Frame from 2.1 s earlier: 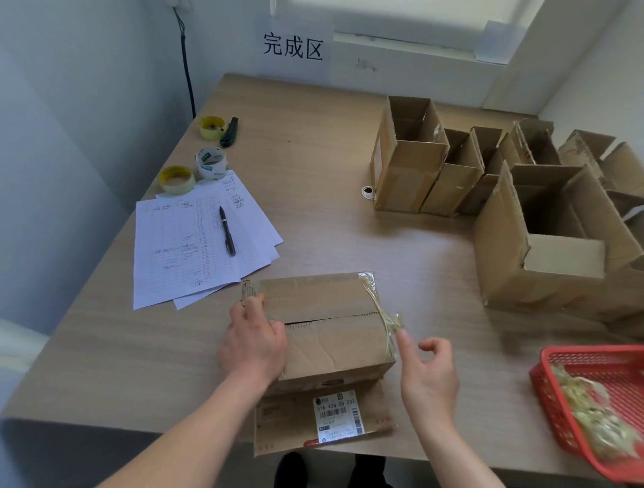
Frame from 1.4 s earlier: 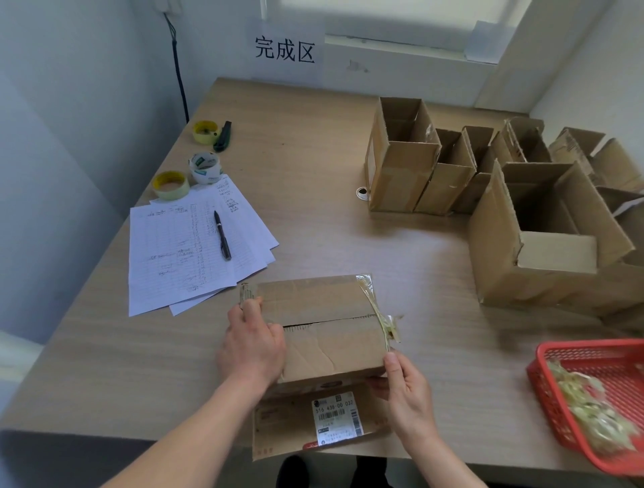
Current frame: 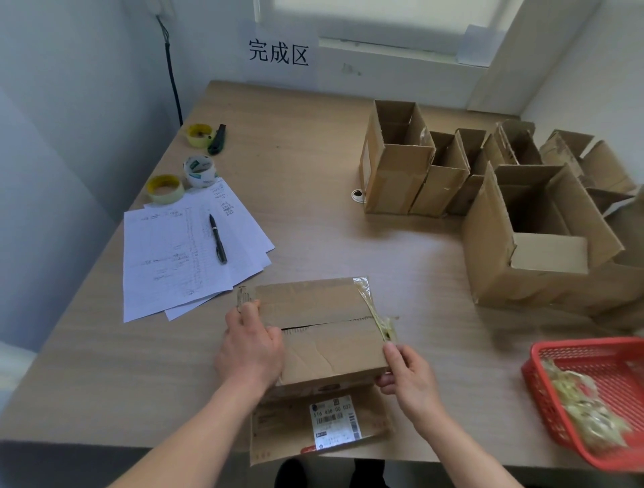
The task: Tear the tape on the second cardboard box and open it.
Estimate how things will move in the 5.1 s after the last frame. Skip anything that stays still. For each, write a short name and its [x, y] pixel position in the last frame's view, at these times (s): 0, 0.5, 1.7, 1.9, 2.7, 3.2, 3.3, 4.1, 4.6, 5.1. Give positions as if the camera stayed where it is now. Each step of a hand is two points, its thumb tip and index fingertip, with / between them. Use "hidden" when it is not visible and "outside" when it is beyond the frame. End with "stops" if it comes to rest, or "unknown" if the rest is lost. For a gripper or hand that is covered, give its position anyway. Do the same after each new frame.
crumpled strip of clear yellowish tape: [384, 325] [384, 325] [368, 296] [381, 320] [384, 320] [385, 318] [386, 318] [395, 328] [395, 335] [402, 363]
left hand: [263, 324]/[255, 305] [264, 325]/[254, 306] [270, 331]/[252, 305] [269, 331]/[252, 305] [271, 328]/[251, 301] [272, 328]/[252, 302] [272, 328]/[252, 302] [280, 324]/[264, 294] stops
right hand: [385, 345]/[379, 357] [377, 350]/[393, 374] [368, 279]/[362, 292] [366, 278]/[366, 290] [368, 262]/[369, 259] [358, 265]/[367, 279] [359, 263]/[369, 279] [379, 295]/[392, 303] [369, 295]/[377, 305] [412, 359]/[417, 366]

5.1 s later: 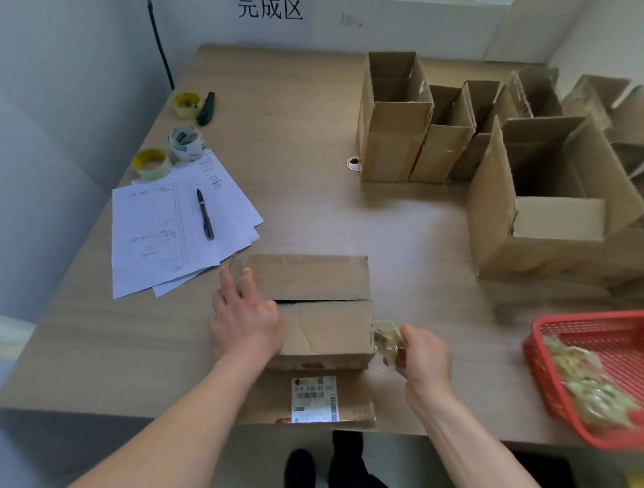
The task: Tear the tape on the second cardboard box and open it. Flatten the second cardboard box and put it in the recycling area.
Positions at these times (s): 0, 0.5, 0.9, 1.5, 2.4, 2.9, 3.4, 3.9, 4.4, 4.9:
cardboard box with Hello print: [305, 320] [304, 320] [303, 318] [304, 319] [304, 318] [304, 318] [348, 320] [392, 319] stops
crumpled strip of clear yellowish tape: [387, 340] [377, 363] [359, 371] [366, 375] [354, 374] [386, 363] [469, 351] [555, 351] [520, 333] hidden
red plastic basket: [596, 375] [596, 375] [596, 375] [596, 375] [596, 375] [596, 375] [596, 375] [596, 375] [598, 367] [581, 351]
left hand: [258, 300]/[244, 272] [259, 297]/[243, 270] [259, 297]/[244, 270] [259, 299]/[244, 272] [258, 299]/[245, 271] [258, 299]/[245, 271] [303, 295]/[289, 269] [351, 293]/[336, 264] [352, 292]/[335, 260] [349, 287]/[323, 254]
right hand: [399, 336]/[402, 343] [393, 370]/[383, 340] [354, 385]/[370, 362] [359, 385]/[373, 390] [363, 379]/[363, 375] [396, 366]/[383, 359] [478, 352]/[487, 346] [556, 351]/[563, 351] [536, 313]/[533, 327] [495, 297]/[488, 294]

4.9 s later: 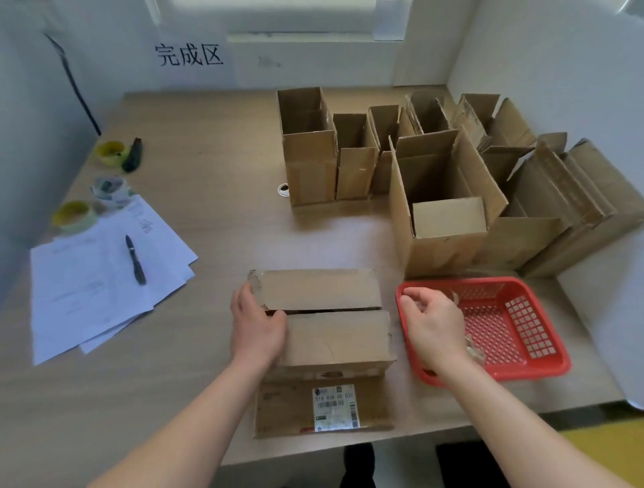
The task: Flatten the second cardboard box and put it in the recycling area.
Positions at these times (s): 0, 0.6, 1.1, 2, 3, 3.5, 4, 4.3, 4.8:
cardboard box with Hello print: [320, 330] [276, 358] [282, 348] [276, 323] [233, 334] [271, 333] [251, 328] [254, 372] [254, 372]
left hand: [276, 308]/[249, 281] [231, 359]/[231, 326] [266, 351]/[208, 305] [227, 341]/[222, 310] [132, 337]/[159, 315] [160, 385]/[222, 348] [166, 431]/[213, 369] [209, 456]/[219, 406] [258, 392]/[244, 346]
right hand: [406, 294]/[401, 292] [339, 409]/[316, 356] [286, 350]/[328, 289] [343, 305]/[336, 282] [306, 303]/[305, 316] [388, 276]/[356, 288] [361, 336]/[365, 309] [321, 371]/[331, 331] [262, 358]/[263, 323]

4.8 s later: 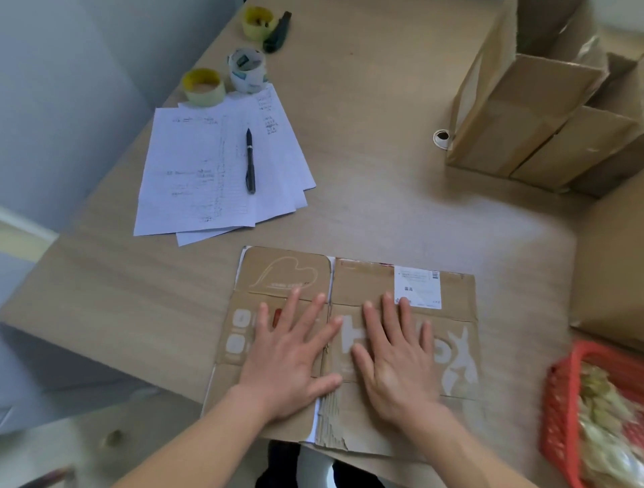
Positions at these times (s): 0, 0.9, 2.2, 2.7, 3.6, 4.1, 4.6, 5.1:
cardboard box with Hello print: [344, 352] [340, 357] outside hidden hidden outside outside outside
left hand: [342, 377]/[340, 315] [258, 376]/[234, 330] unknown
right hand: [357, 342]/[370, 300] [434, 381]/[468, 367] outside unknown

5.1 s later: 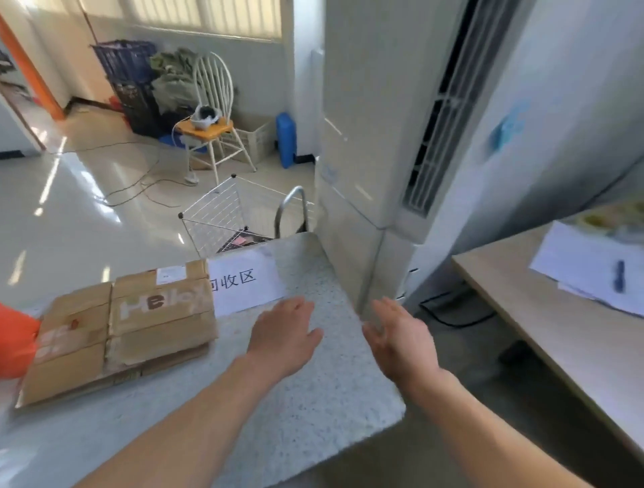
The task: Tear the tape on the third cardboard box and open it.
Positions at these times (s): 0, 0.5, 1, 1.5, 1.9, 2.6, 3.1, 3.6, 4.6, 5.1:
left hand: [321, 323]/[311, 302] outside/[634, 329] outside outside outside outside outside outside outside outside
right hand: [365, 323]/[373, 307] outside outside outside outside outside outside outside outside outside

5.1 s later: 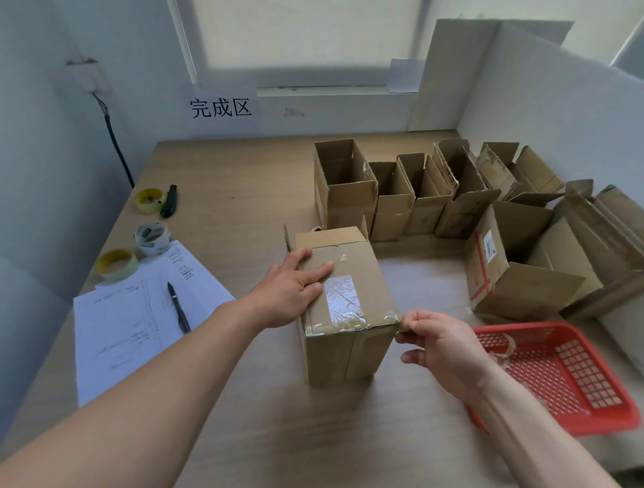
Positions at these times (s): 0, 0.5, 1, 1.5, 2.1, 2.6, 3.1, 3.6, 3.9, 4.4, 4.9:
large plain cardboard box with white label: [342, 304] [344, 305] [343, 307] [343, 296] [345, 307] [348, 306] [350, 307] [349, 306] [345, 300] [287, 312] [286, 324]
left hand: [319, 282]/[332, 262] [321, 282]/[332, 262] [325, 282]/[336, 262] [333, 286]/[329, 250] [366, 334]/[362, 299] [364, 332]/[361, 299] [365, 332]/[362, 299] [365, 332]/[362, 299] [359, 328]/[351, 285] [313, 358]/[308, 290] [315, 381]/[306, 308]
right hand: [406, 326]/[404, 329] [390, 313]/[389, 317] [388, 317]/[395, 313] [410, 300]/[406, 275] [418, 334]/[401, 321] [415, 350]/[422, 355] [417, 333]/[412, 352] [426, 357]/[422, 361] [424, 338]/[422, 346] [369, 258]/[374, 271] [341, 297]/[359, 271]

